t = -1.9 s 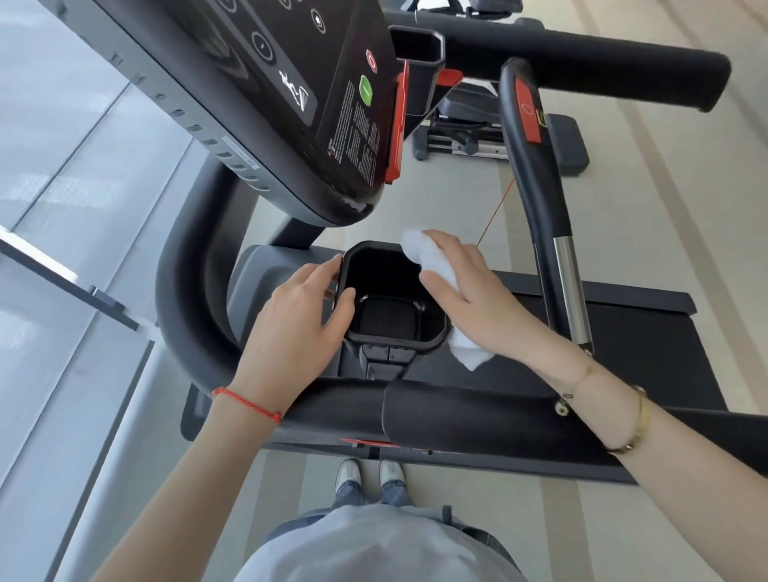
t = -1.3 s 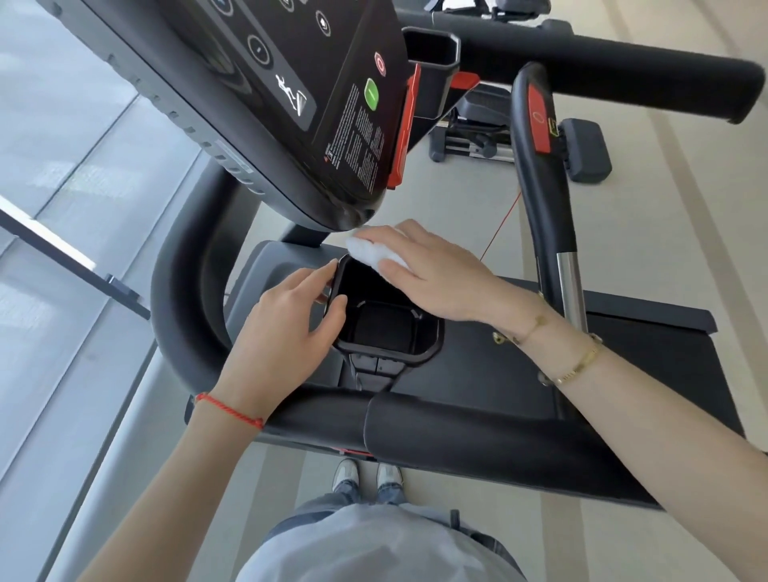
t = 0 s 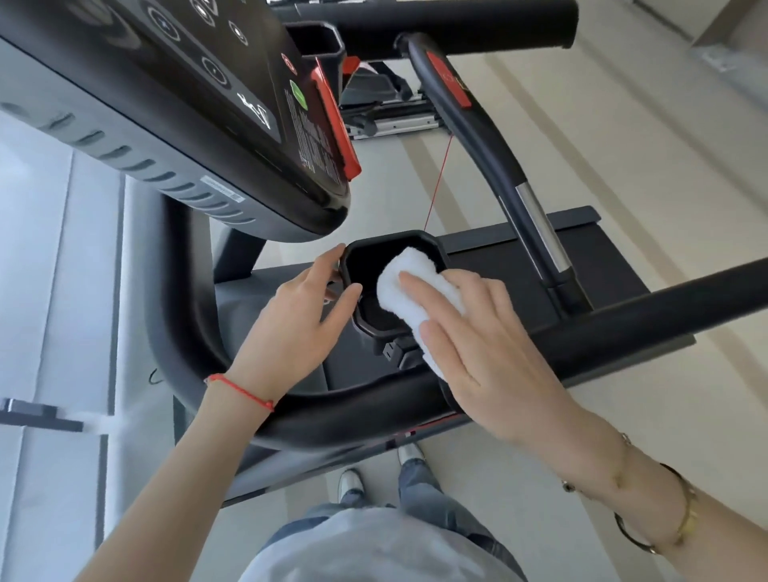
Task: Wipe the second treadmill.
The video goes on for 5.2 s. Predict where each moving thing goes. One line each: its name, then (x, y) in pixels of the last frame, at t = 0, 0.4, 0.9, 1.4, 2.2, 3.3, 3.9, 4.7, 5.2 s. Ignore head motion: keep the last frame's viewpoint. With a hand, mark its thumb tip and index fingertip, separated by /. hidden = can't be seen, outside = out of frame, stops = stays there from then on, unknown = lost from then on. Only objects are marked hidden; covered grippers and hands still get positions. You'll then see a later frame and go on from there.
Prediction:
white cleaning cloth: (414, 294) (422, 318) (407, 322) (473, 255) (369, 238) (391, 301) (390, 304) (408, 296) (442, 309)
left hand: (357, 286)/(344, 241) (357, 289)/(345, 243) (357, 288)/(345, 243) (356, 292)/(341, 253) (349, 291)/(345, 281) (353, 292)/(347, 274) (359, 289)/(350, 267) (363, 299)/(342, 271) (381, 332)/(347, 293)
right hand: (431, 320)/(405, 278) (437, 333)/(405, 310) (419, 329)/(385, 315) (478, 271)/(470, 225) (379, 241)/(347, 226) (394, 304)/(378, 309) (395, 307)/(383, 298) (416, 315)/(378, 293) (468, 325)/(431, 313)

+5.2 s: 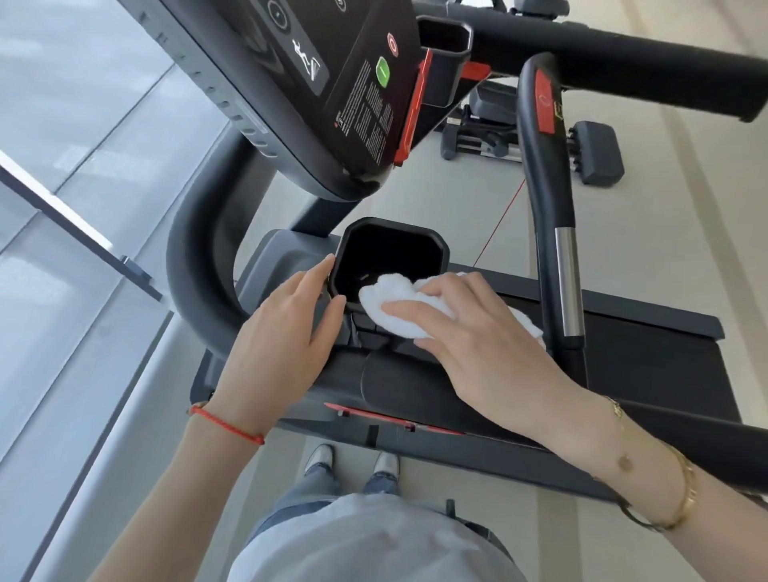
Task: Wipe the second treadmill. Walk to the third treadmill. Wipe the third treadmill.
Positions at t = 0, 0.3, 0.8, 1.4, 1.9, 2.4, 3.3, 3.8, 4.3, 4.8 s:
white cleaning cloth: (406, 306) (395, 337) (544, 389) outside outside hidden hidden hidden hidden hidden
left hand: (340, 299)/(332, 253) (340, 316)/(344, 280) (371, 369)/(389, 341) (543, 558)/(573, 542) outside outside unknown
right hand: (424, 333)/(393, 304) (403, 360)/(377, 326) (549, 420)/(547, 375) outside outside unknown

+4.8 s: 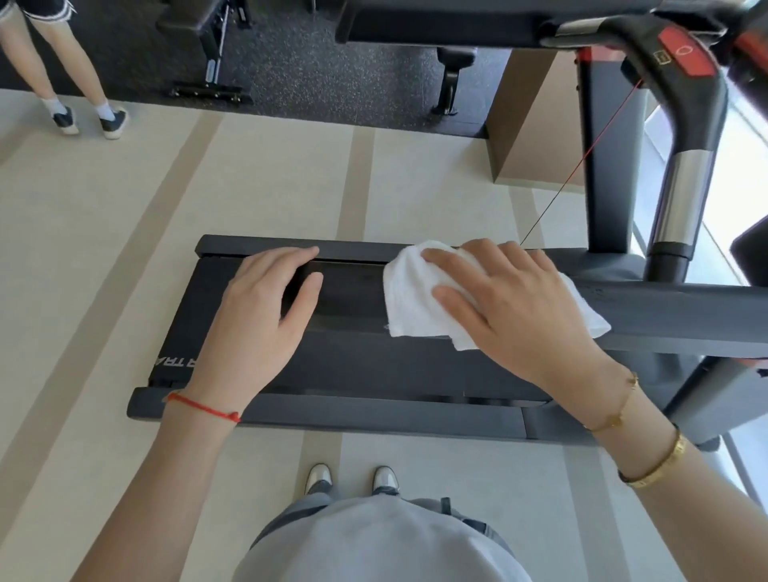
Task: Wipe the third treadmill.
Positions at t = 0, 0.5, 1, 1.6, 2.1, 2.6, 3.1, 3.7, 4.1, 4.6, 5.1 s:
white cleaning cloth: (444, 294) (385, 287) (330, 283) (527, 297) (600, 302) (665, 305) (645, 307) (651, 307) (754, 309) outside outside
left hand: (314, 276)/(316, 253) (273, 286)/(286, 258) (270, 293)/(287, 267) (394, 273)/(402, 270) (461, 269)/(461, 280) (511, 275)/(510, 280) (507, 273)/(508, 278) (595, 279)/(592, 284) (709, 281)/(699, 284) outside outside
right hand: (441, 283)/(437, 255) (374, 260)/(390, 254) (318, 248)/(342, 260) (537, 253)/(534, 276) (608, 268)/(599, 269) (689, 268)/(665, 282) (665, 269)/(644, 278) (661, 283)/(657, 273) outside/(760, 281) outside outside

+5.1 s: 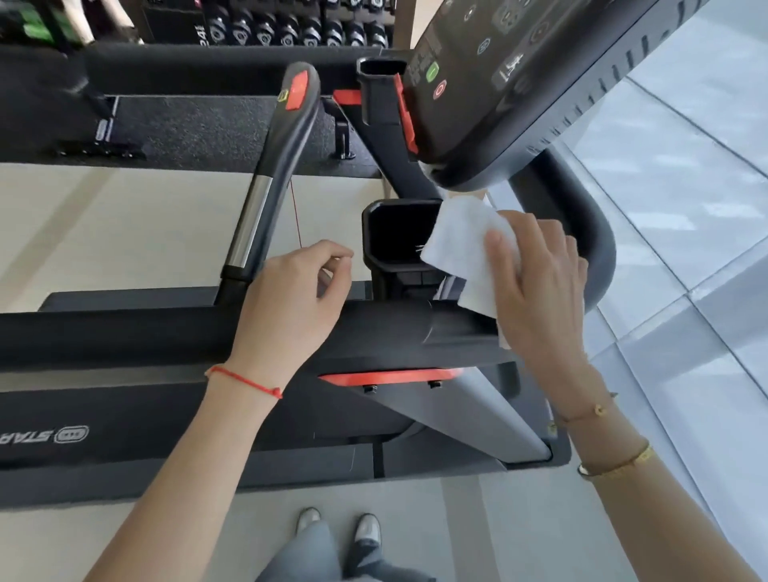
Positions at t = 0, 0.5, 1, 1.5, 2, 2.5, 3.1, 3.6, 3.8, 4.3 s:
white cleaning cloth: (470, 250) (458, 235) (434, 227) (421, 223) (394, 221) (419, 224) (436, 232) (463, 225) (425, 227) (424, 248)
left hand: (341, 257)/(351, 255) (370, 227)/(362, 221) (372, 227)/(372, 214) (375, 227)/(375, 216) (372, 228)/(374, 221) (374, 230)/(379, 221) (374, 230)/(375, 229) (372, 231)/(366, 216) (362, 230)/(363, 214) (356, 226)/(366, 214)
right hand: (502, 231)/(496, 223) (440, 229)/(460, 219) (428, 223)/(424, 188) (425, 213)/(412, 188) (392, 206)/(376, 188) (415, 204)/(407, 198) (435, 229)/(442, 200) (473, 226)/(471, 199) (437, 232)/(424, 202) (426, 256)/(406, 250)

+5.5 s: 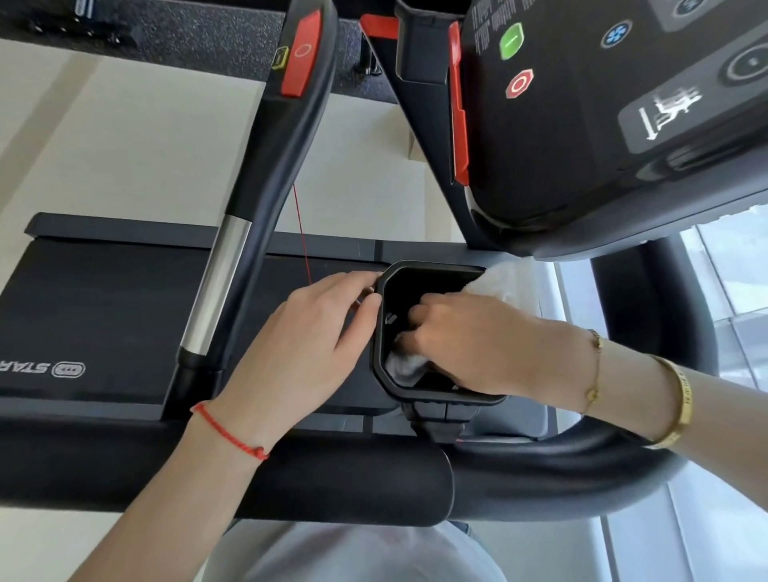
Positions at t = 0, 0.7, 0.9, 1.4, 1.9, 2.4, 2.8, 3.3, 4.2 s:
white cleaning cloth: (432, 348) (443, 321) (431, 339) (422, 353) (418, 357) (415, 346) (442, 308) (418, 266) (487, 292)
left hand: (375, 296)/(386, 274) (366, 313)/(387, 276) (364, 313)/(384, 277) (366, 311)/(382, 276) (367, 307)/(382, 275) (367, 313)/(385, 278) (381, 315)/(392, 283) (386, 322)/(389, 296) (385, 325)/(387, 288)
right hand: (423, 350)/(399, 349) (444, 320)/(414, 275) (413, 341)/(400, 287) (423, 353)/(402, 330) (417, 369)/(414, 358) (413, 353)/(413, 335) (451, 312)/(430, 268) (420, 292)/(400, 237) (478, 330)/(493, 266)

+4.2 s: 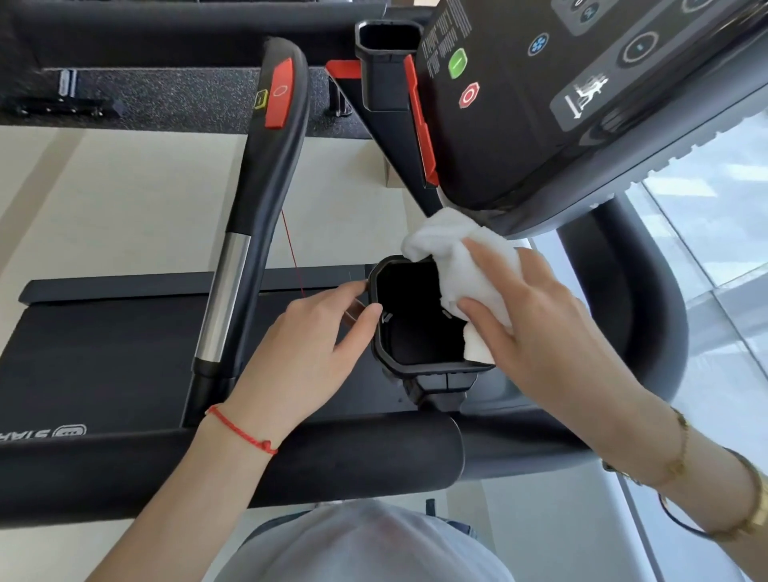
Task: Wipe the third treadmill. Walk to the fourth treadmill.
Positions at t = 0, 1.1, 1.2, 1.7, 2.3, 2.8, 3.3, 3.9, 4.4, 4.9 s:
white cleaning cloth: (466, 266) (496, 333) (488, 338) (353, 310) (339, 386) (234, 460) outside outside outside outside
left hand: (379, 307)/(377, 279) (377, 312)/(377, 288) (377, 316)/(376, 288) (316, 350)/(328, 341) (236, 402)/(259, 374) (149, 469)/(169, 443) outside outside outside outside
right hand: (463, 301)/(467, 244) (483, 350)/(499, 293) (487, 361)/(494, 303) (344, 328)/(342, 273) (363, 407)/(341, 357) (231, 499)/(236, 424) outside outside outside outside

